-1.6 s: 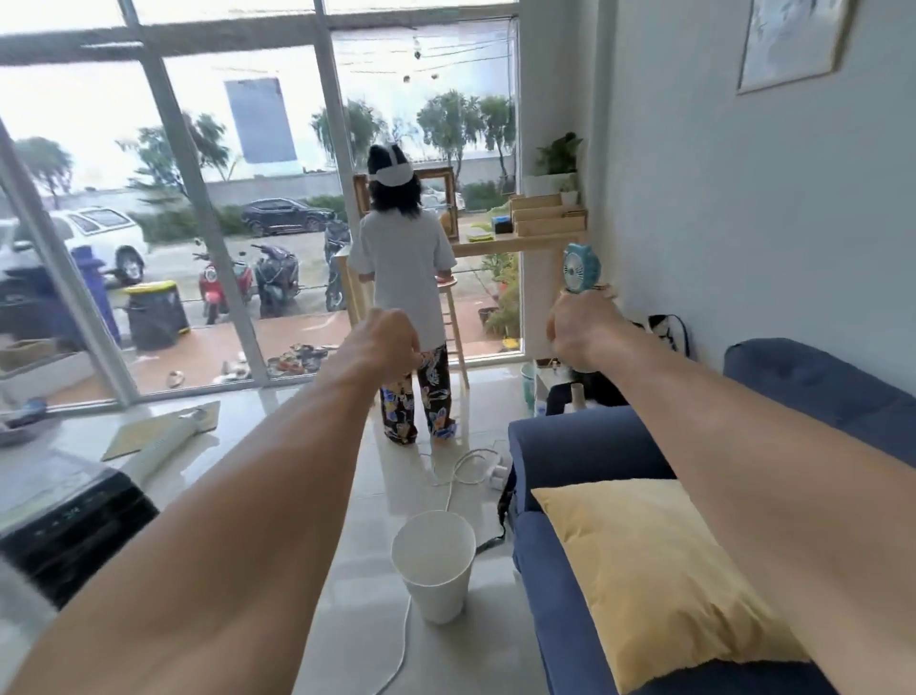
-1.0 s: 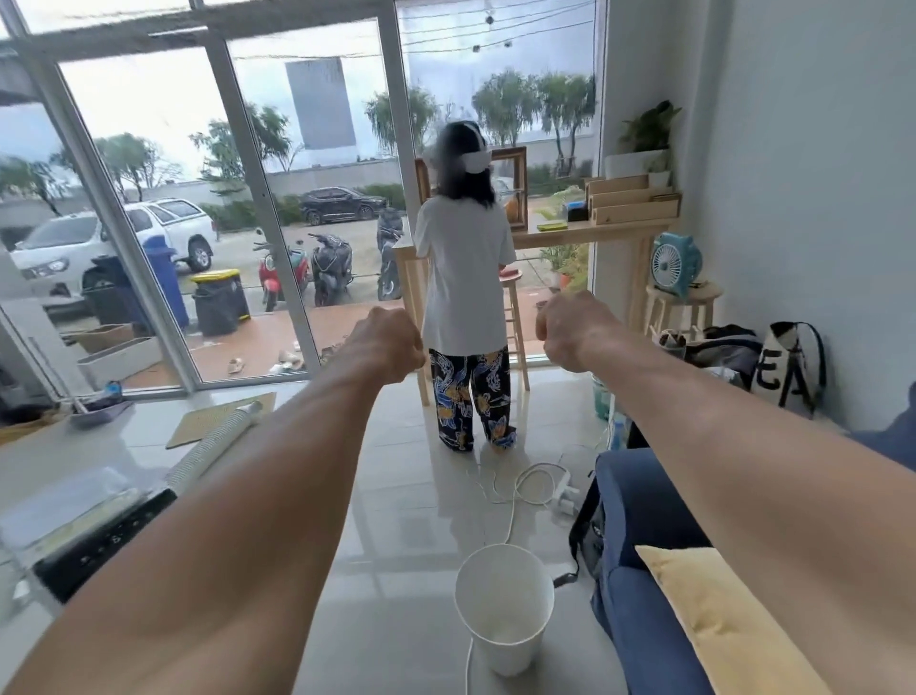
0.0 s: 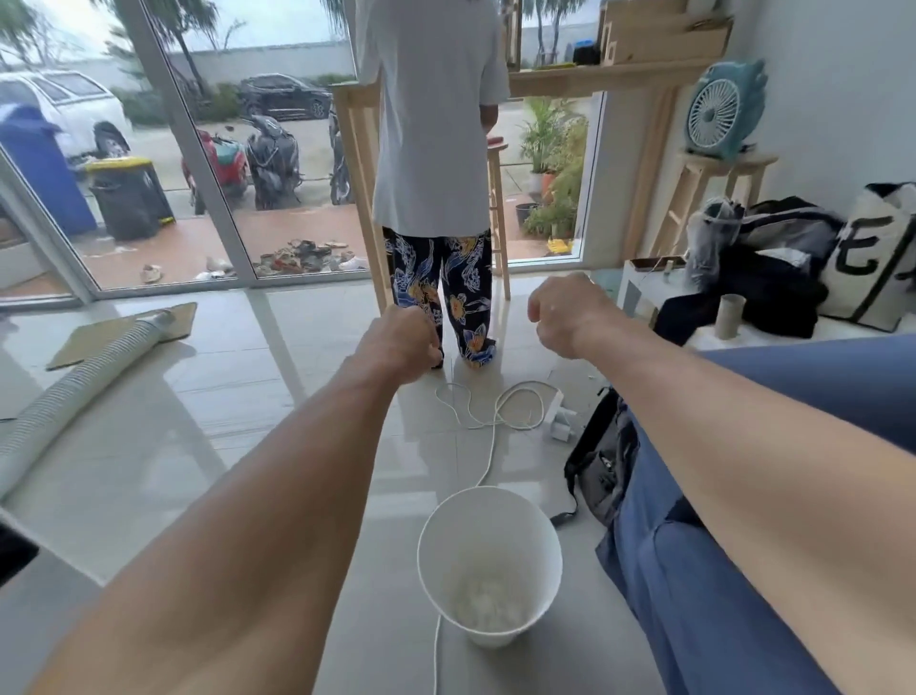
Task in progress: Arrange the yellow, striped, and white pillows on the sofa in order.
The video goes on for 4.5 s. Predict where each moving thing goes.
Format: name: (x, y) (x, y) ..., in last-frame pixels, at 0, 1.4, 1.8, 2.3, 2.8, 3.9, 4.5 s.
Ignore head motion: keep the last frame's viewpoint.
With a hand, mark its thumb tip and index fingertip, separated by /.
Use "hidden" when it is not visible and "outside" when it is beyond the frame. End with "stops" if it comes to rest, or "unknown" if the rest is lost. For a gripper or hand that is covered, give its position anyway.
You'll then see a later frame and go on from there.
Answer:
left hand: (434, 349)/(441, 351) (432, 562)/(436, 554) (462, 554)/(461, 549) (497, 589)/(484, 564) (500, 571)/(481, 551) (654, 27)/(600, 41) outside
right hand: (556, 316)/(539, 316) (482, 558)/(485, 531) (518, 544)/(533, 507) (525, 559)/(545, 521) (527, 556)/(545, 523) (750, 30)/(787, 13) outside

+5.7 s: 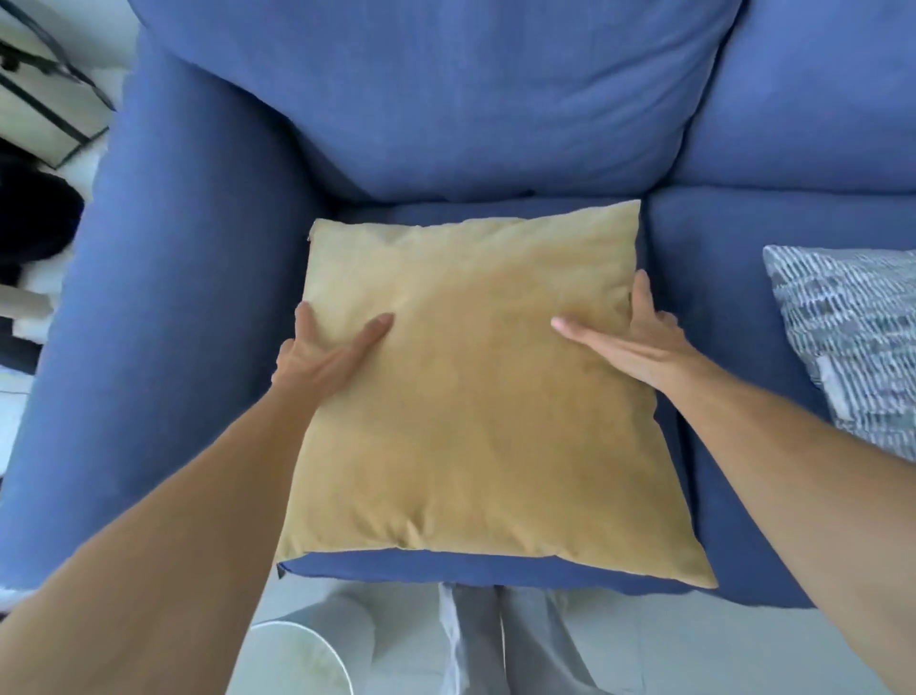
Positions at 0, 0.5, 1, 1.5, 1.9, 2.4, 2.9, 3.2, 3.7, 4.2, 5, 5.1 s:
yellow pillow: (484, 390) (484, 388) (476, 311) (452, 66) (467, 186) (456, 175) (457, 178) stops
left hand: (390, 309)/(312, 304) (403, 340)/(331, 321) (367, 233)/(293, 208) (321, 52)/outside (390, 194)/(280, 119) outside/(237, 24) outside outside (341, 30)/outside outside unknown
right hand: (551, 320)/(640, 266) (532, 349)/(596, 303) (538, 253)/(611, 152) (537, 104)/outside (527, 205)/(608, 102) outside outside outside (514, 17)/outside outside unknown

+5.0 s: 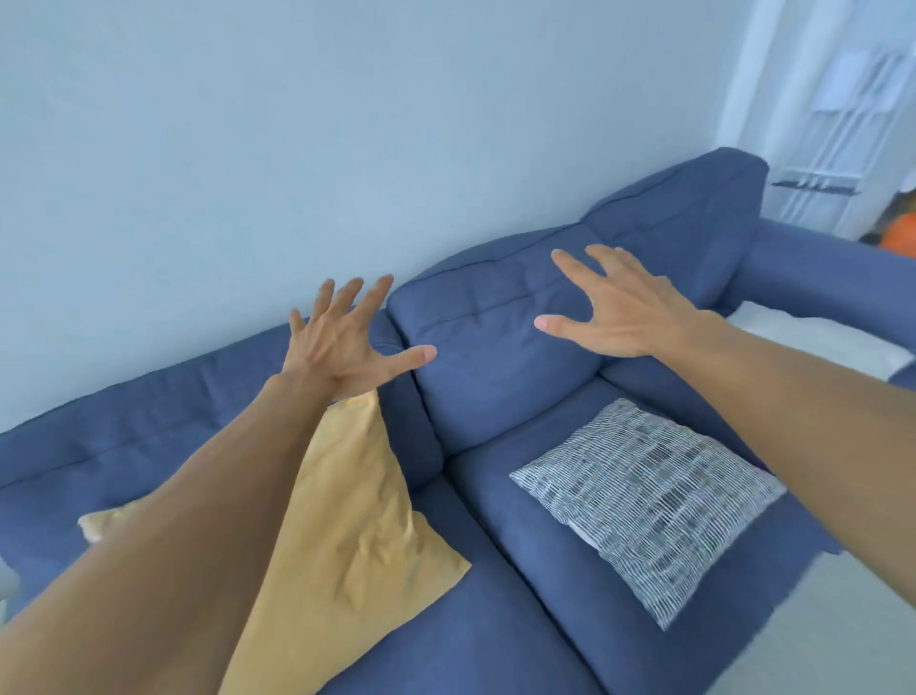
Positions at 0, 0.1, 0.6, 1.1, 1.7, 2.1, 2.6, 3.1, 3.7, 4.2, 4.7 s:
striped pillow: (648, 494) (648, 494) (648, 494) (648, 494) (637, 535) (637, 532) (573, 414) (555, 399) (564, 387) (595, 386) (595, 386)
left hand: (432, 349)/(387, 272) (520, 342)/(469, 266) (706, 369)/(641, 312) (619, 388)/(567, 388) (585, 473)/(554, 515) (594, 457)/(584, 491) (561, 382)/(551, 387) (536, 367)/(505, 378) (493, 345)/(471, 357) (566, 355)/(531, 332) (564, 354)/(520, 327)
right hand: (540, 317)/(558, 246) (621, 310)/(639, 239) (801, 334)/(804, 277) (707, 353)/(708, 318) (648, 424)/(659, 404) (650, 429)/(672, 435) (628, 346)/(621, 343) (603, 336)/(602, 334) (604, 286)/(604, 285) (579, 347)/(557, 319) (592, 333)/(573, 304)

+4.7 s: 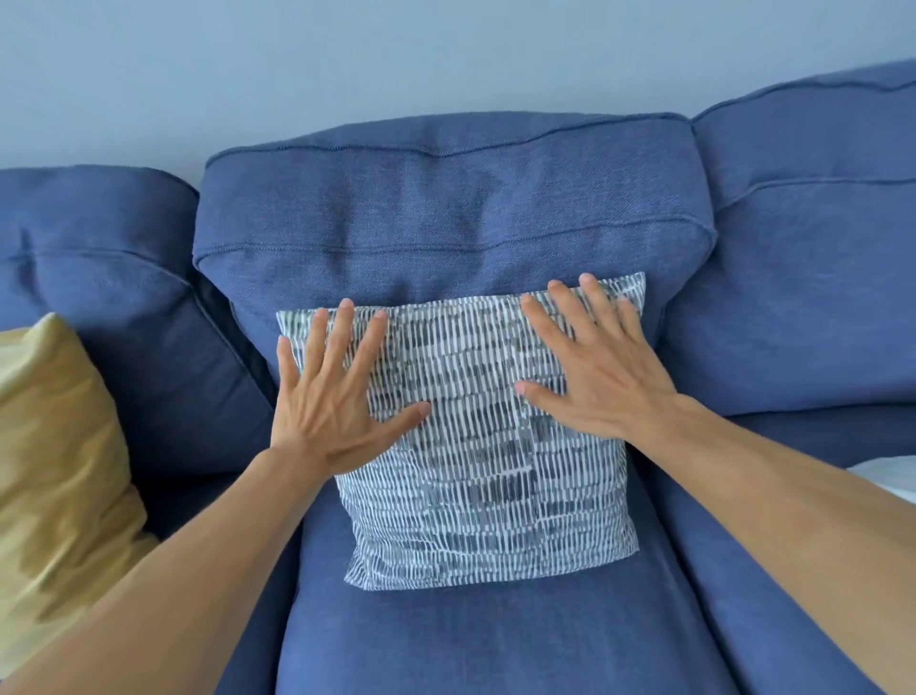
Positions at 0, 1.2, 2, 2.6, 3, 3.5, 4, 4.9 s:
white pillow: (890, 476) (890, 476) (890, 476) (910, 651) (865, 406) (841, 363) (902, 348) outside

